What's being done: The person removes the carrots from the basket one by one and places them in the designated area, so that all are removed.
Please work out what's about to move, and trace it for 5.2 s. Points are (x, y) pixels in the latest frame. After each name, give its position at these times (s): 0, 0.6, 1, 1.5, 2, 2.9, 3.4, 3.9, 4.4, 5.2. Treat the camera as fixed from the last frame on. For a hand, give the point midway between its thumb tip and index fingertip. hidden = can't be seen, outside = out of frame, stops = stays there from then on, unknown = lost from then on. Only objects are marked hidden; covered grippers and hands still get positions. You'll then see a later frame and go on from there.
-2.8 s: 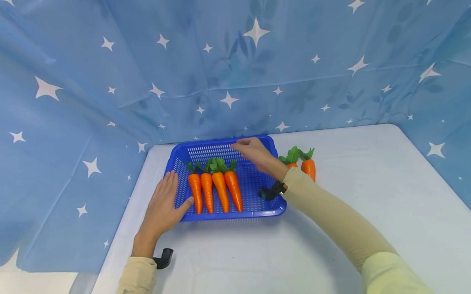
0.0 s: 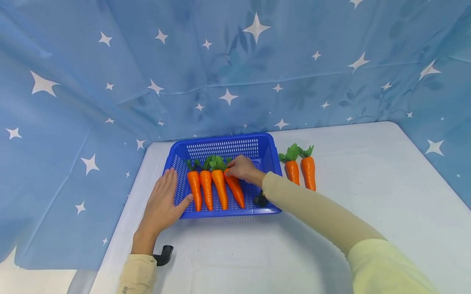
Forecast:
deep orange carrot with broad leaves: (235, 186) (235, 185) (233, 183) (234, 181) (238, 175) (248, 169) (258, 163) (268, 159) (280, 157) (300, 159)
right hand: (229, 171) (230, 168) (230, 166) (232, 165) (235, 159) (248, 151) (258, 144) (269, 139) (281, 138) (302, 140)

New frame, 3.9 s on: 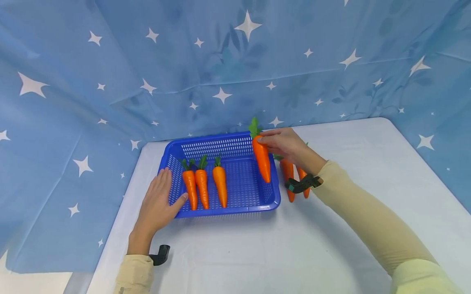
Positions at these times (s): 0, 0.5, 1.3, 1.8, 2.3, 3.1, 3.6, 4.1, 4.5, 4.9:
deep orange carrot with broad leaves: (262, 157) (273, 155) (293, 156) (307, 156) (315, 159) (313, 166) (311, 168) stops
right hand: (263, 137) (275, 136) (296, 137) (310, 137) (320, 141) (319, 150) (318, 152) (318, 151) (322, 146) (325, 132)

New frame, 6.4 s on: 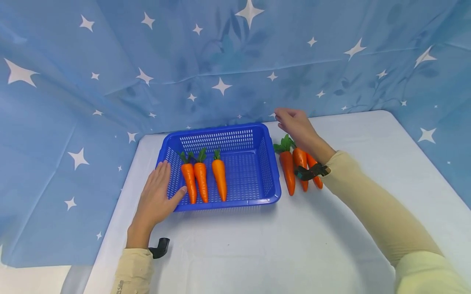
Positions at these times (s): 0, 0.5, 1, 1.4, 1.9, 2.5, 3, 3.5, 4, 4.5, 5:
right hand: (280, 109) (256, 113) (239, 121) (228, 127) (221, 137) (215, 149) (216, 156) (217, 161) (218, 164) (215, 168) (213, 170)

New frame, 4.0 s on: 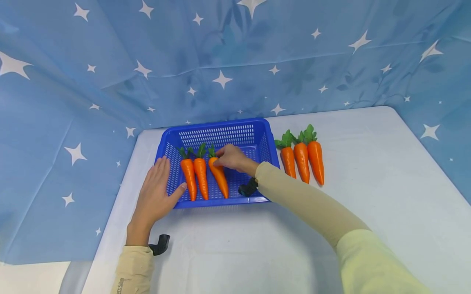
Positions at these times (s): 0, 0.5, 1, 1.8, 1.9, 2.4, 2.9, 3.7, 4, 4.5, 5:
light orange carrot with small leaves: (219, 176) (219, 176) (220, 178) (220, 176) (219, 176) (217, 174) (217, 169) (229, 159) (236, 154) (245, 146) (259, 141)
right hand: (218, 160) (215, 164) (214, 166) (214, 165) (214, 164) (212, 161) (213, 155) (227, 143) (235, 137) (246, 129) (261, 123)

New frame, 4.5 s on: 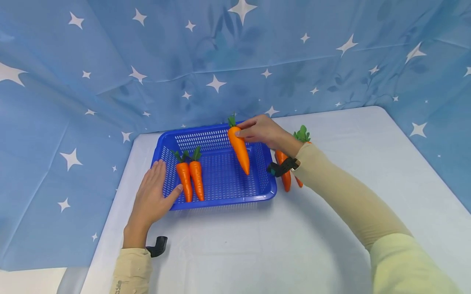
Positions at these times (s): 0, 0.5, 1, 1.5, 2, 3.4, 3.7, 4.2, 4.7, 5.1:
light orange carrot with small leaves: (239, 148) (253, 142) (267, 140) (281, 140) (293, 145) (323, 148) (324, 152) (322, 157) stops
right hand: (240, 131) (254, 125) (270, 123) (284, 122) (297, 127) (329, 132) (330, 136) (328, 140) stops

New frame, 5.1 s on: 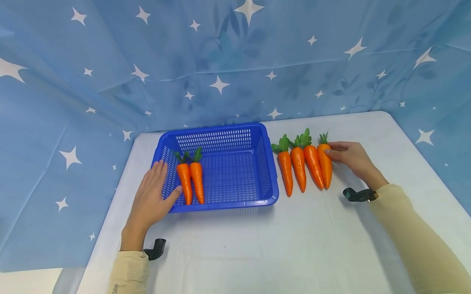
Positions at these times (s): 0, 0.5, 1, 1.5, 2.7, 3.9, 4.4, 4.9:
right hand: (331, 148) (331, 147) (337, 141) (343, 126) (305, 113) (246, 118) (232, 130) (219, 139)

